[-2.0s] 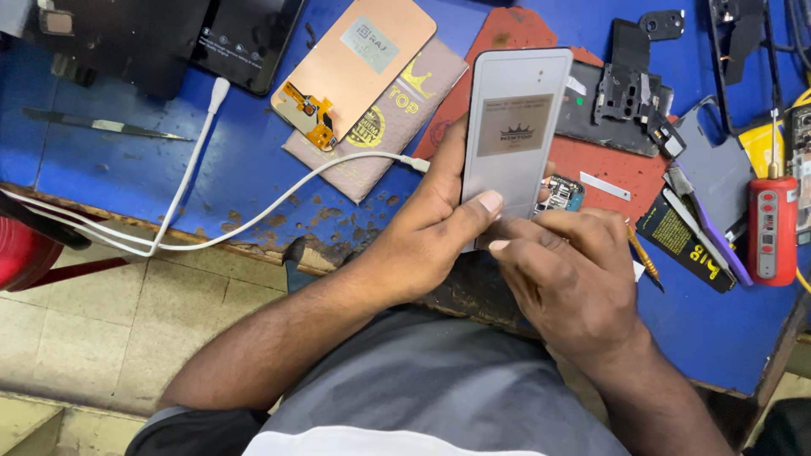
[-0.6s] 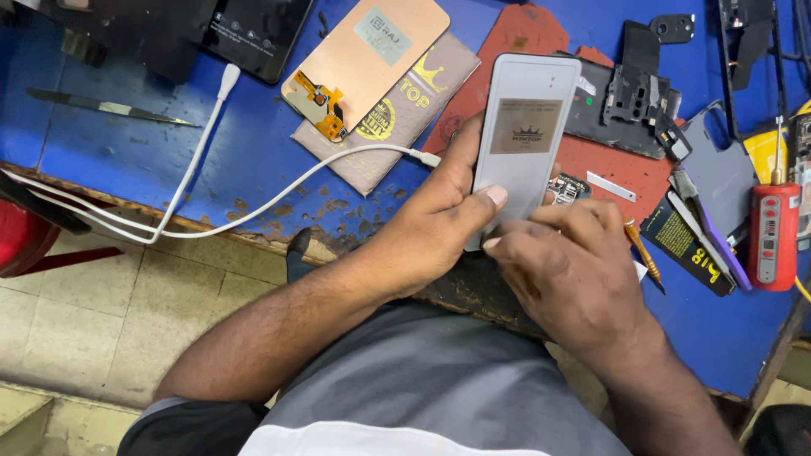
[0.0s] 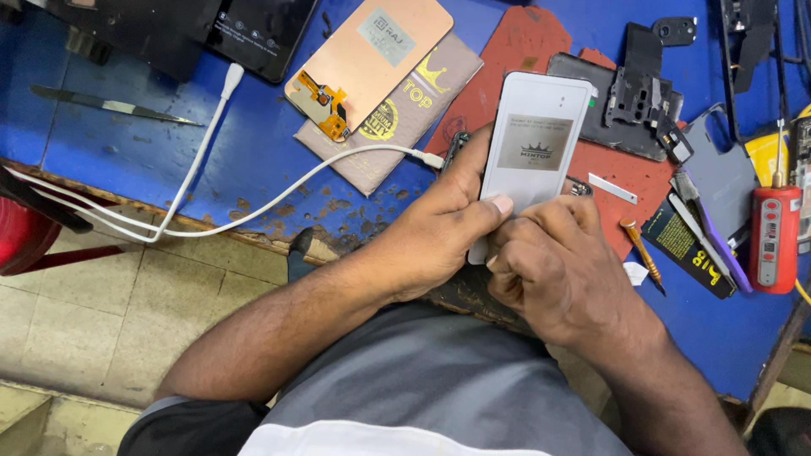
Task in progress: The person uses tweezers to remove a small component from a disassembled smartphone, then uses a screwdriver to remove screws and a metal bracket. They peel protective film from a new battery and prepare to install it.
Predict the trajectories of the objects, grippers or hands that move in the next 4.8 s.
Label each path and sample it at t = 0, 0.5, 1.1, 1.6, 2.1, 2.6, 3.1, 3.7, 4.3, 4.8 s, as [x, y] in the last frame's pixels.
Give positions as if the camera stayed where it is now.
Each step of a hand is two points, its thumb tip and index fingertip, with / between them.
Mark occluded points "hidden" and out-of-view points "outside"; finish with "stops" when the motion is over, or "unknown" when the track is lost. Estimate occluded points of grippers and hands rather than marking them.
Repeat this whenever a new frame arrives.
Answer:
phone screen with grey film and crown label: [532, 162] [523, 157] [529, 169] [524, 157] [530, 163] [520, 154] [536, 153] [535, 162] [553, 106] [548, 119]
small metal blade tool: hidden hidden hidden hidden hidden [493, 247] [494, 250] [496, 254] [562, 189] [539, 194]
left hand: [505, 207]/[524, 126] [497, 203]/[517, 111] [504, 212]/[528, 130] [499, 202]/[519, 117] [507, 208]/[524, 123] [498, 199]/[517, 109] [503, 207]/[515, 117] [507, 210]/[531, 124] [534, 147]/[544, 73] [530, 160]/[550, 90]
right hand: [496, 261]/[509, 257] [502, 264]/[500, 253] [490, 277]/[497, 269] [502, 263]/[494, 242] [501, 274]/[497, 254] [514, 256]/[519, 234] [505, 260]/[517, 230] [514, 266]/[520, 263] [531, 186]/[515, 159] [540, 203]/[533, 186]

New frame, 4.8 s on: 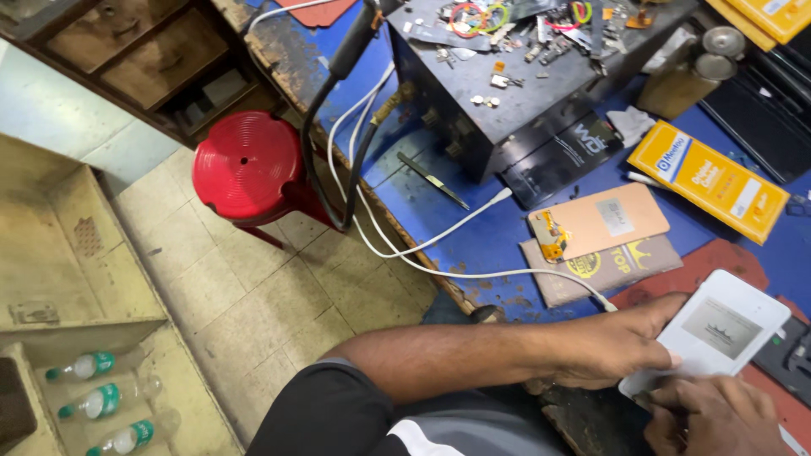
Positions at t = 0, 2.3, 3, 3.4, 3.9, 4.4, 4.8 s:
phone screen with grey film and crown label: [707, 339] [717, 304] [681, 335] [663, 314] [664, 319] [670, 328] [667, 317]
small metal blade tool: [661, 409] hidden [628, 399] [654, 400] [644, 396] [635, 395] [638, 386]
left hand: [675, 366]/[717, 317] [684, 334]/[702, 267] [644, 362]/[673, 275] [629, 340]/[670, 268] [632, 349]/[666, 276] [634, 358]/[662, 274] [630, 350]/[657, 267]
right hand: [660, 419]/[658, 397] [678, 382]/[690, 367] [640, 412]/[668, 395] [675, 418]/[707, 393] [643, 405]/[668, 378] [643, 404]/[672, 388] [637, 398]/[666, 370]

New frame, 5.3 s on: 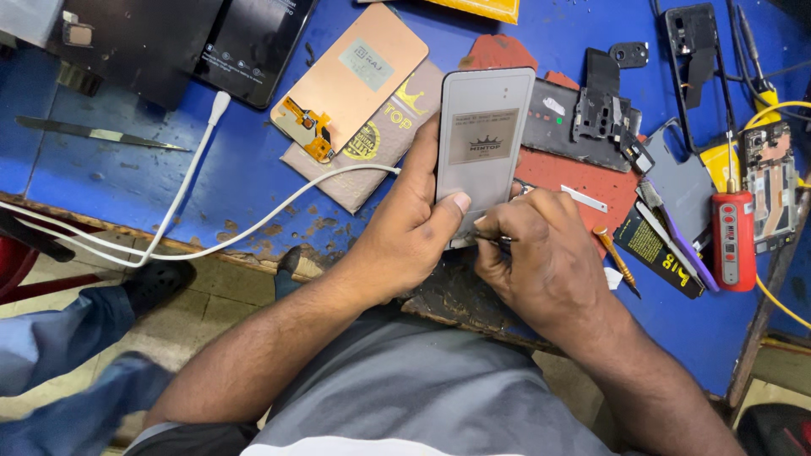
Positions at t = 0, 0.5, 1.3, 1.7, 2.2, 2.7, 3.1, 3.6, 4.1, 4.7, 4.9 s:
right hand: [479, 236]/[494, 216] [479, 241]/[489, 220] [486, 246]/[485, 226] [473, 250]/[482, 218] [479, 245]/[471, 220] [483, 252]/[478, 209] [486, 251]/[470, 213] [485, 248]/[489, 210] [482, 239]/[492, 219] [478, 242]/[481, 214] [479, 239]/[483, 223]

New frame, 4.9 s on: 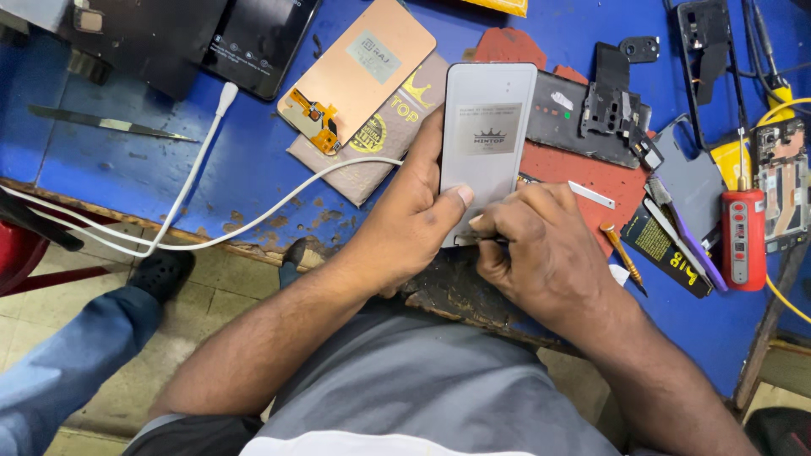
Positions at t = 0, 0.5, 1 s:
right hand: [485, 235]/[488, 217] [489, 241]/[502, 208] [494, 258]/[519, 268]

